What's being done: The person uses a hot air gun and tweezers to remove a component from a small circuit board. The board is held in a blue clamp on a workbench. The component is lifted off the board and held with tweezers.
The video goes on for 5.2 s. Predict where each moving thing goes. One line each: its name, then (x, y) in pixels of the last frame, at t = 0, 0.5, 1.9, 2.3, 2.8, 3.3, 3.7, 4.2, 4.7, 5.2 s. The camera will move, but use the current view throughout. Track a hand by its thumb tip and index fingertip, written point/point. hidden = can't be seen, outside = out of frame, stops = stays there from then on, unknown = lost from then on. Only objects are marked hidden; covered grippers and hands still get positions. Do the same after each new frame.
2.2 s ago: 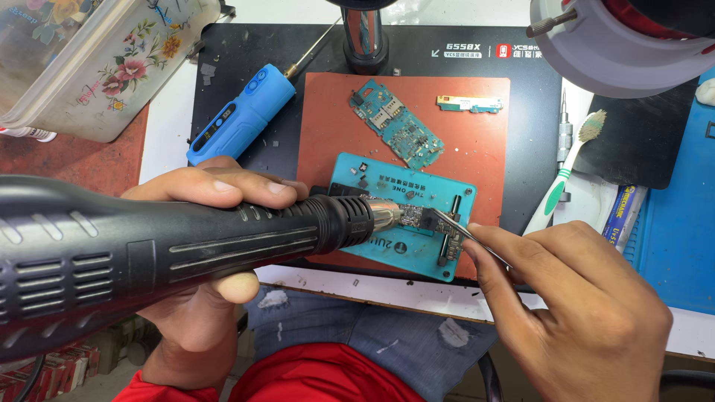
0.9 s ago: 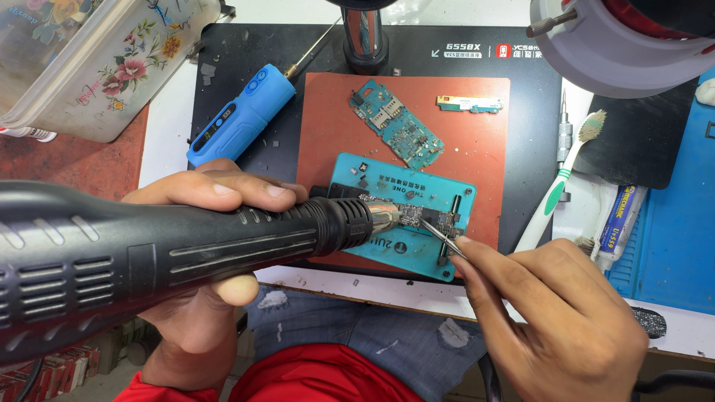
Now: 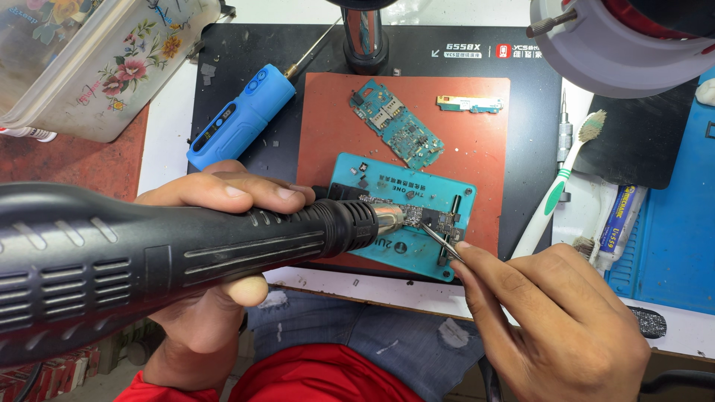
left hand: (256, 303)/(248, 194) (271, 305)/(262, 194) (269, 305)/(255, 196) (254, 302)/(250, 192) (251, 306)/(232, 189) (247, 299)/(231, 187) (234, 297)/(216, 194) (251, 303)/(243, 195) stops
right hand: (461, 270)/(471, 242) (462, 270)/(474, 242) (458, 266)/(467, 240) (453, 267)/(465, 239) (464, 264)/(472, 231) (476, 266)/(488, 228) (477, 271)/(496, 236) (459, 283)/(477, 252) (463, 258)/(480, 228) (457, 265)/(468, 232)

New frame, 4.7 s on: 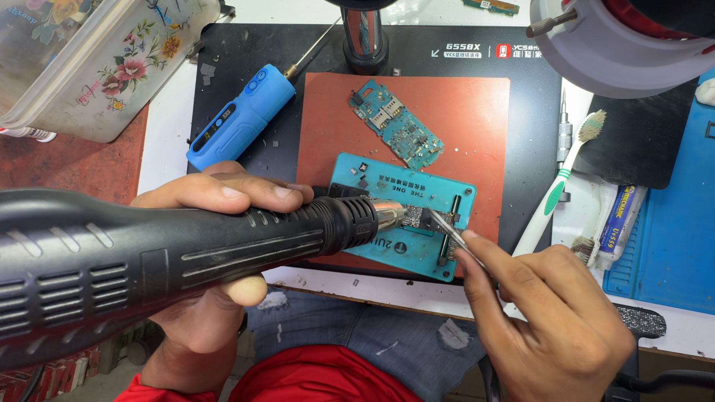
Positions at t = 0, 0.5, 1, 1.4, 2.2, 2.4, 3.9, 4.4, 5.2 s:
left hand: (258, 302)/(245, 193) (253, 299)/(243, 191) (245, 302)/(229, 192) (242, 296)/(217, 192) (247, 304)/(239, 199) (257, 305)/(250, 200) (293, 296)/(283, 193) (347, 319)/(329, 218) (357, 324)/(344, 213)
right hand: (462, 258)/(480, 227) (457, 265)/(468, 232) (454, 264)/(470, 229) (459, 260)/(474, 227) (455, 270)/(473, 233) (461, 271)/(477, 238) (436, 303)/(463, 279) (432, 295)/(463, 276) (429, 297)/(456, 276)

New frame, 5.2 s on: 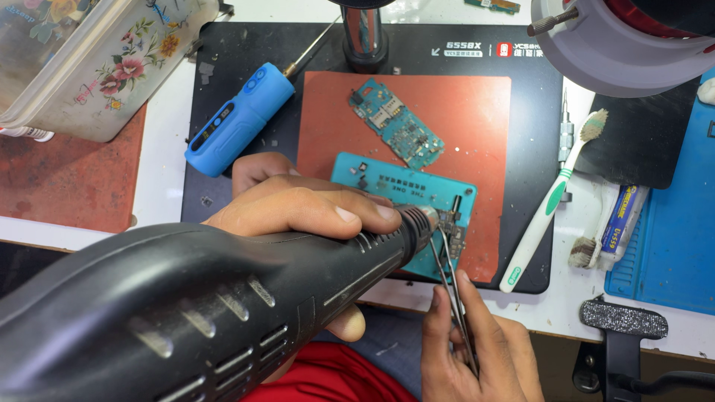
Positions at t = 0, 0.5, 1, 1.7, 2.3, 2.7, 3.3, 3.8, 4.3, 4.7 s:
left hand: (367, 332)/(355, 219) (362, 342)/(350, 223) (362, 339)/(344, 219) (359, 326)/(330, 225) (339, 328)/(322, 223) (331, 321)/(319, 217) (344, 301)/(319, 198) (350, 300)/(329, 195) (356, 292)/(333, 201) (353, 285)/(334, 193)
right hand: (433, 299)/(461, 279) (427, 297)/(458, 275) (419, 305)/(441, 278) (460, 294)/(489, 277) (427, 296)/(458, 298) (422, 297)/(444, 301) (435, 293)/(455, 301) stops

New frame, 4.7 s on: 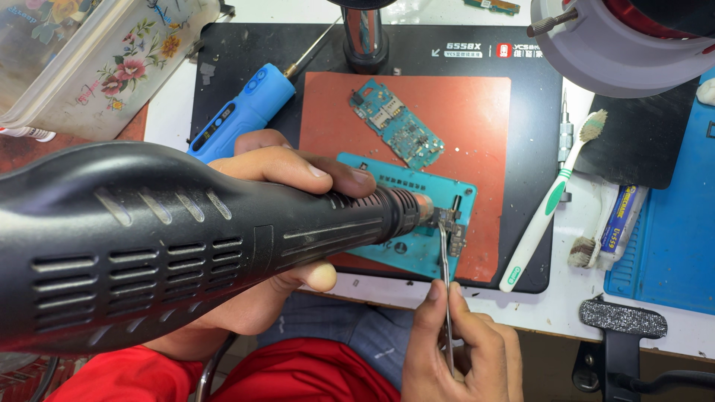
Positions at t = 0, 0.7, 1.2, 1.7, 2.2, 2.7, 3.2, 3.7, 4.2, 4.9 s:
left hand: (345, 272)/(327, 181) (349, 273)/(332, 179) (339, 279)/(327, 185) (352, 284)/(333, 190) (349, 290)/(337, 196) (370, 307)/(344, 204) (357, 294)/(339, 181) (345, 293)/(323, 179) (352, 289)/(339, 183) (356, 287)/(340, 189)
right hand: (430, 289)/(449, 297) (426, 286)/(448, 290) (422, 286)/(448, 292) (428, 284)/(451, 292) (423, 287)/(450, 291) (420, 286)/(448, 291) (414, 287)/(441, 295) (431, 291)/(446, 296) stops

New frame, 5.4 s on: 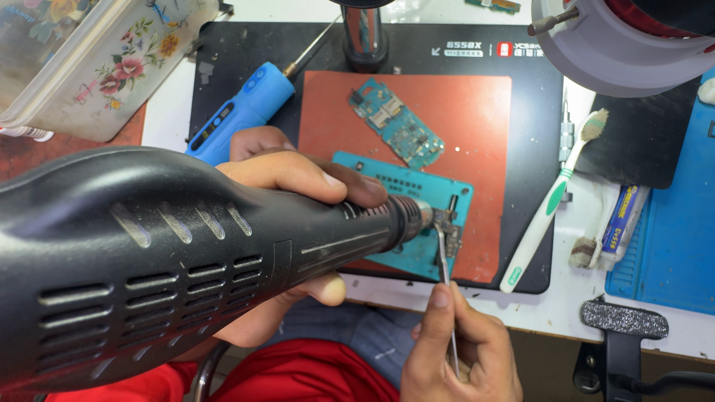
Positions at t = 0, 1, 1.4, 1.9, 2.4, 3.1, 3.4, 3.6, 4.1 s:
left hand: (353, 290)/(338, 188) (359, 297)/(343, 198) (357, 292)/(345, 192) (357, 289)/(345, 192) (356, 313)/(331, 208) (349, 293)/(334, 195) (350, 296)/(335, 195) (349, 302)/(333, 199) (346, 296)/(331, 191)
right hand: (437, 293)/(446, 298) (443, 295)/(447, 296) (442, 294)/(446, 297) (424, 296)/(427, 300) (442, 296)/(451, 301) (444, 293)/(450, 301) (443, 294)/(447, 300) (449, 293)/(449, 298) (454, 295)/(453, 298)

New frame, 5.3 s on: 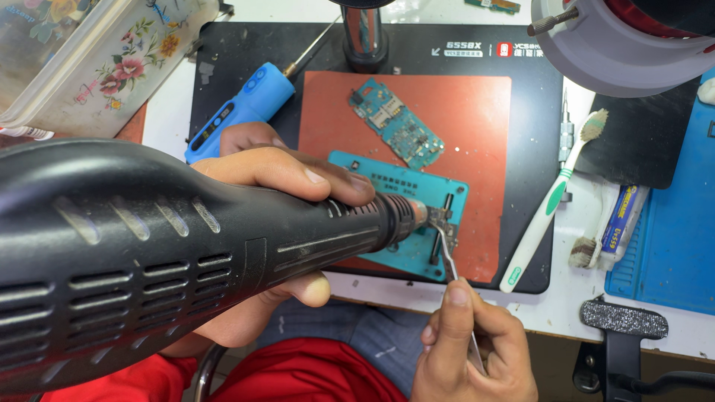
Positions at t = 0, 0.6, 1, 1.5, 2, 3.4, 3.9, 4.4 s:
left hand: (344, 296)/(326, 202) (327, 287)/(318, 186) (340, 294)/(324, 191) (332, 285)/(308, 182) (337, 296)/(316, 184) (338, 271)/(314, 173) (331, 279)/(315, 165) (329, 269)/(302, 161)

